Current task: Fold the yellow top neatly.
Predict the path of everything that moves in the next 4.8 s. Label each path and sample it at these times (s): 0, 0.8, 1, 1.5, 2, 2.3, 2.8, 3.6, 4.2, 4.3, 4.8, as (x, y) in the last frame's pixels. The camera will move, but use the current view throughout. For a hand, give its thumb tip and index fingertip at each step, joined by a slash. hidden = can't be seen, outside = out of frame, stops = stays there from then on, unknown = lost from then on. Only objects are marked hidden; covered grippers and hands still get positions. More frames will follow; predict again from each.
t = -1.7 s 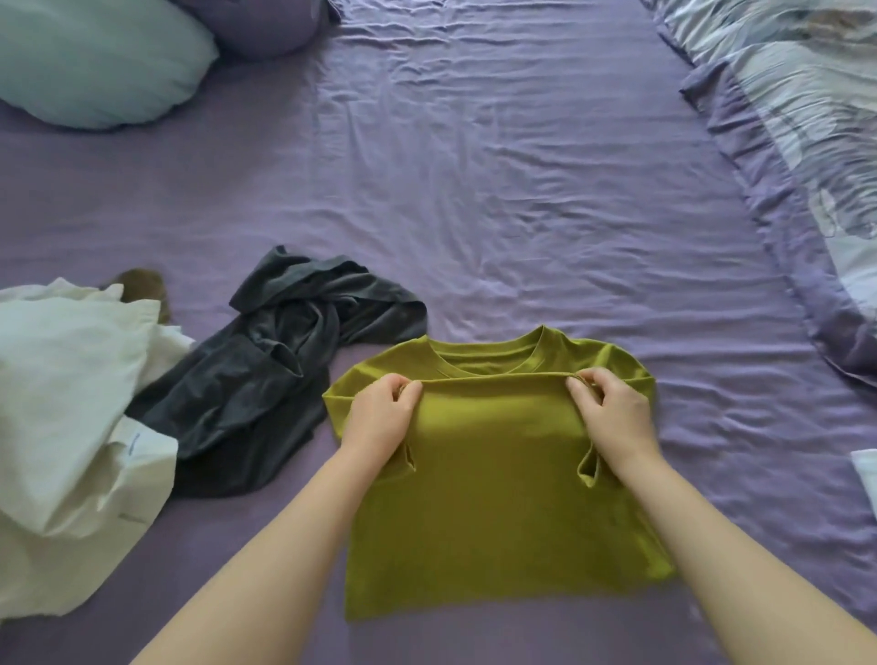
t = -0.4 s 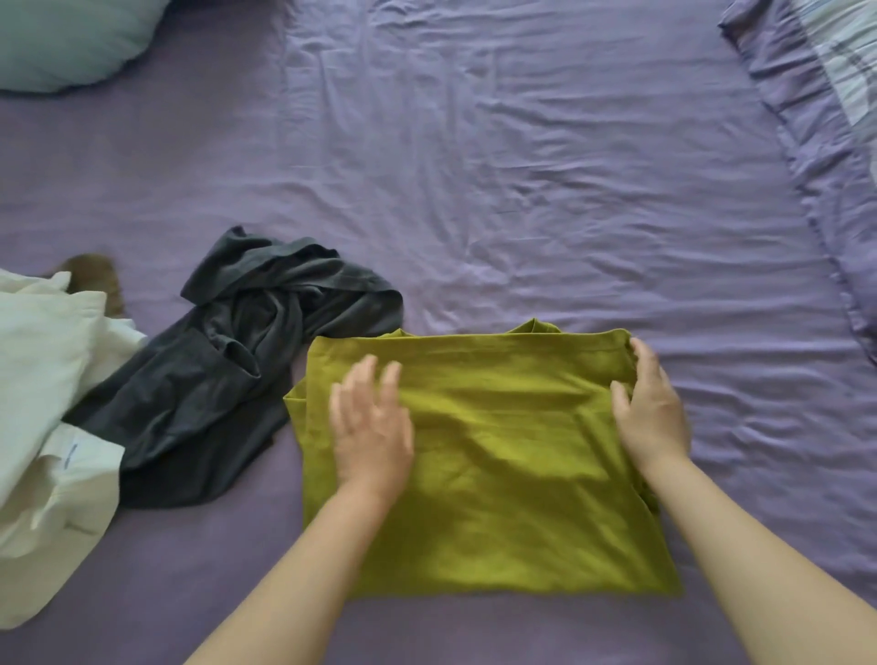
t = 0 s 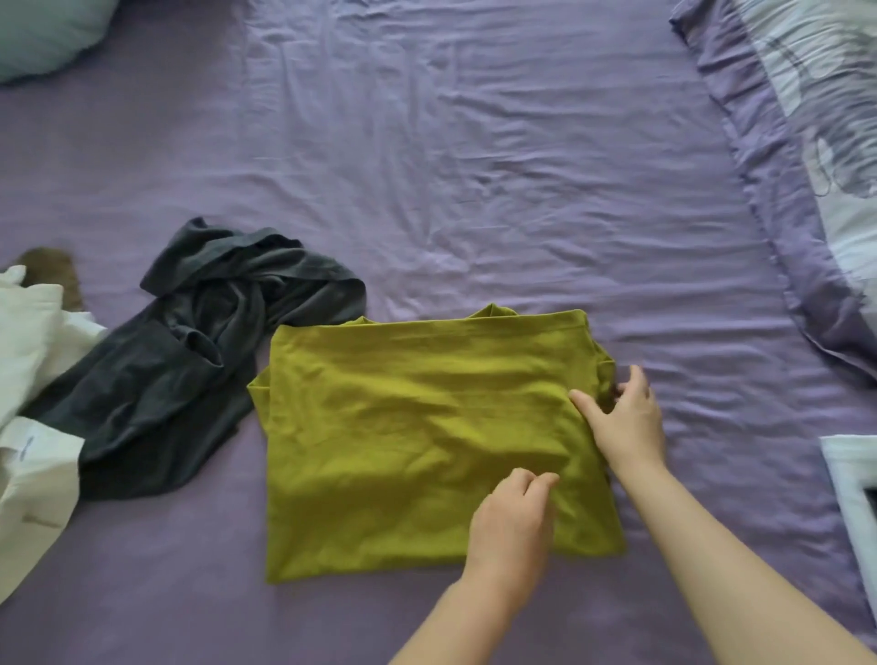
yellow-green top: (436, 446) (397, 429) (464, 462) (382, 418) (370, 439) (368, 441) (376, 446) (833, 529) outside outside outside
left hand: (544, 511)/(554, 479) (546, 356)/(522, 344) (513, 344)/(496, 335) (337, 322)/(331, 310) (275, 353)/(274, 343) (281, 387)/(236, 397) (298, 393)/(300, 399) (808, 457)/(793, 443) outside outside outside
right hand: (571, 394)/(628, 371) (521, 457)/(567, 385) (539, 506)/(550, 415) (335, 488)/(348, 425) (286, 516)/(295, 467) (404, 438)/(430, 411) (414, 419)/(404, 408) outside outside outside outside

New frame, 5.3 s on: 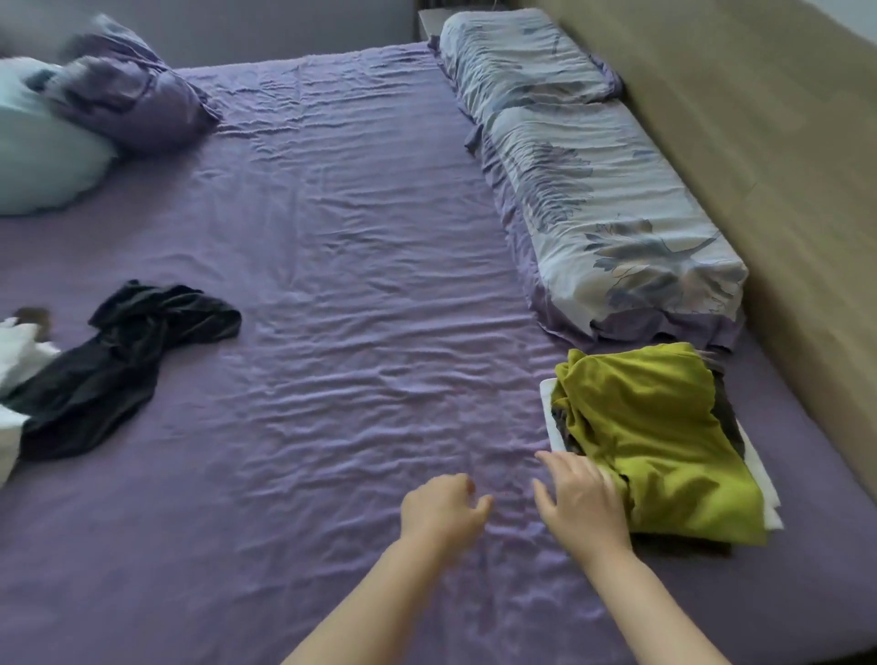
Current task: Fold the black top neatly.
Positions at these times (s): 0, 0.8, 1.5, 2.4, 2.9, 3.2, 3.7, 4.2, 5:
black T-shirt: (116, 359) (116, 359) (116, 359) (60, 333) outside outside outside outside outside
left hand: (488, 487)/(470, 484) (23, 653)/(26, 656) (17, 461)/(30, 460) outside outside outside outside outside outside
right hand: (535, 494)/(537, 464) (111, 609)/(144, 578) (87, 433)/(115, 417) (26, 328)/(31, 333) outside outside outside outside outside

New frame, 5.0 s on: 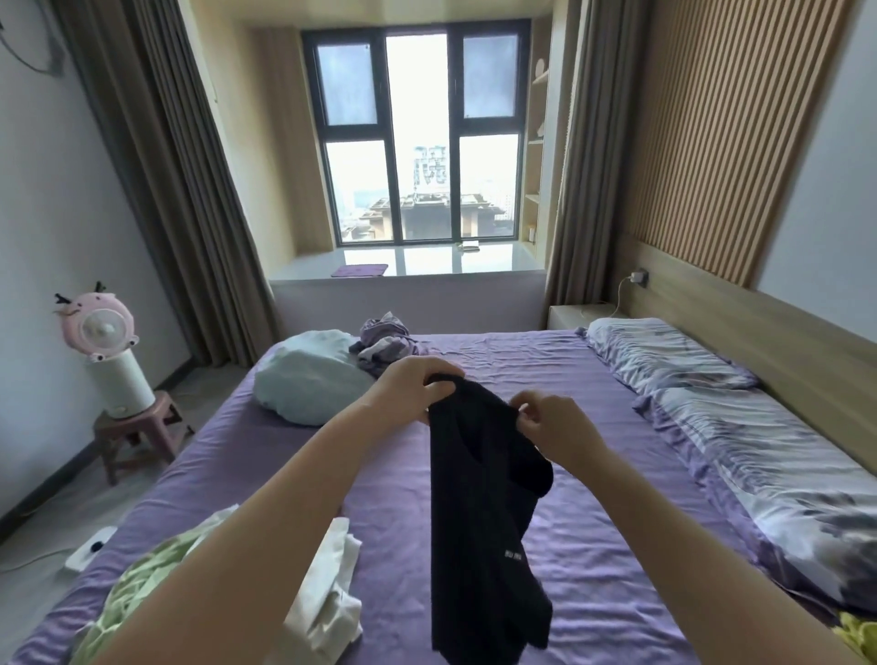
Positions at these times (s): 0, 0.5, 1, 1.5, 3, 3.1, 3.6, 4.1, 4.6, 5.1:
black T-shirt: (486, 518) (431, 512) (446, 477) (468, 503) outside outside outside outside outside outside
left hand: (451, 382)/(465, 371) (457, 346)/(449, 348) (375, 338)/(369, 344) (392, 351)/(386, 365) (513, 559)/(483, 586) (523, 567)/(486, 592) (476, 611)/(489, 606) (473, 570)/(473, 575) (539, 646)/(538, 609) outside/(594, 626)
right hand: (520, 417)/(509, 409) (499, 512)/(479, 486) (510, 416)/(505, 402) (572, 387)/(562, 379) (740, 567)/(739, 577) (745, 568)/(745, 576) (674, 629)/(666, 626) (614, 582)/(614, 582) (631, 622)/(641, 607) (627, 632)/(630, 631)

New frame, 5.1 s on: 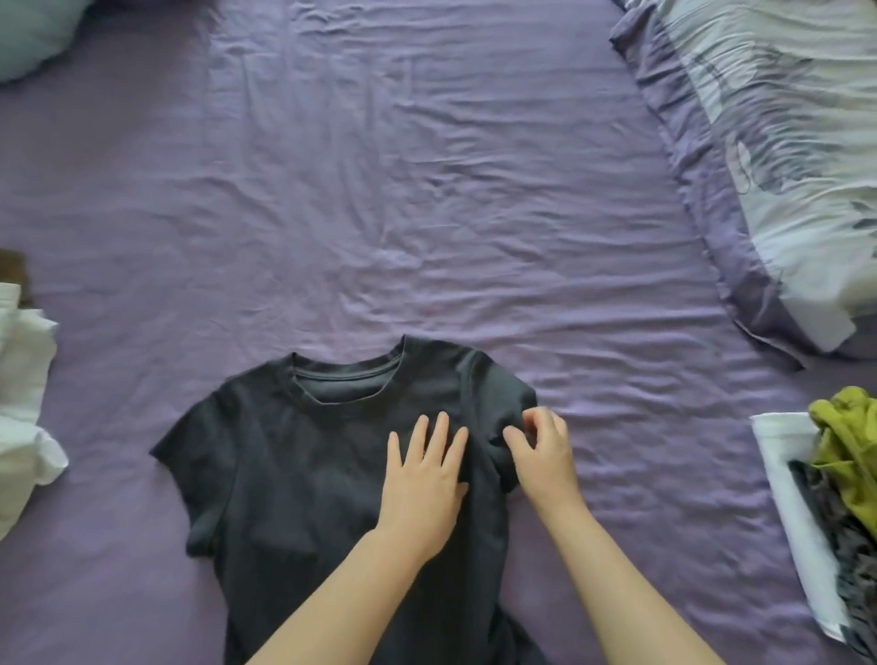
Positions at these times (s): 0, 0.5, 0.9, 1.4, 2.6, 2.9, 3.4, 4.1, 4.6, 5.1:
black T-shirt: (356, 514) (360, 511) (360, 518) (382, 538) (354, 575) (361, 585) outside (342, 639) outside (369, 641)
left hand: (463, 474)/(459, 419) (465, 448)/(445, 398) (463, 451)/(441, 399) (314, 486)/(311, 437) (232, 603)/(204, 572) outside outside outside outside outside
right hand: (506, 429)/(512, 428) (491, 425)/(512, 372) (535, 443)/(522, 376) (465, 442)/(465, 394) (305, 652)/(319, 576) outside outside outside/(533, 655) outside outside

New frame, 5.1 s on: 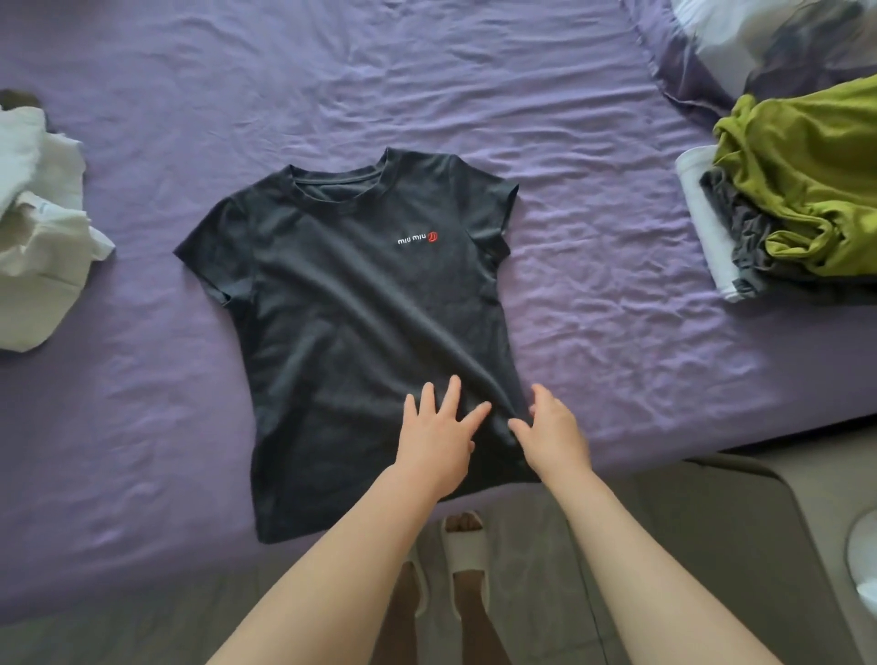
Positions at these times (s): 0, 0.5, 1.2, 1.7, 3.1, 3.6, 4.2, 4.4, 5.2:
black T-shirt: (373, 336) (375, 335) (392, 343) (363, 290) (356, 246) (368, 271) (372, 265) (374, 270) (390, 303)
left hand: (472, 435)/(485, 391) (459, 441)/(461, 395) (384, 315)/(373, 278) (276, 188)/(267, 160) (427, 196)/(405, 146) (365, 227)/(348, 192) (217, 218)/(175, 193) (211, 218)/(195, 226) (292, 228)/(273, 193)
right hand: (511, 412)/(529, 388) (529, 394)/(544, 371) (442, 283)/(446, 261) (447, 187)/(435, 143) (428, 185)/(435, 159) (409, 202)/(421, 161) (249, 251)/(246, 210) (240, 254)/(248, 206) (294, 257)/(304, 219)

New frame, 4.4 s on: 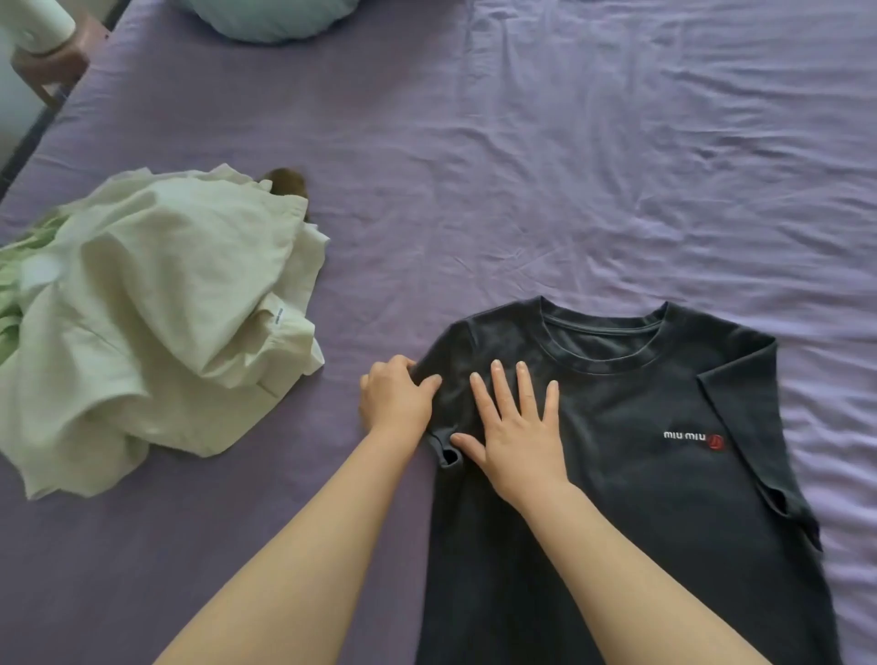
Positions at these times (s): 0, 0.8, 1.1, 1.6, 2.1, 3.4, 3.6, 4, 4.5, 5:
black T-shirt: (617, 507) (611, 541) (611, 541) (611, 541) (610, 562) (622, 470) (615, 447) (609, 432) (608, 428) (596, 428)
left hand: (433, 369)/(409, 365) (527, 418)/(514, 362) (550, 480)/(536, 423) outside outside (504, 385)/(493, 383) (499, 329)/(486, 335) (496, 300)/(486, 301) (456, 318)/(476, 287) (692, 409)/(675, 354)
right hand: (454, 428)/(478, 367) (524, 463)/(542, 408) (567, 561)/(578, 495) outside outside (726, 423)/(732, 425) (715, 378)/(760, 380) (689, 325)/(734, 330) (743, 354)/(763, 309) (743, 410)/(816, 373)

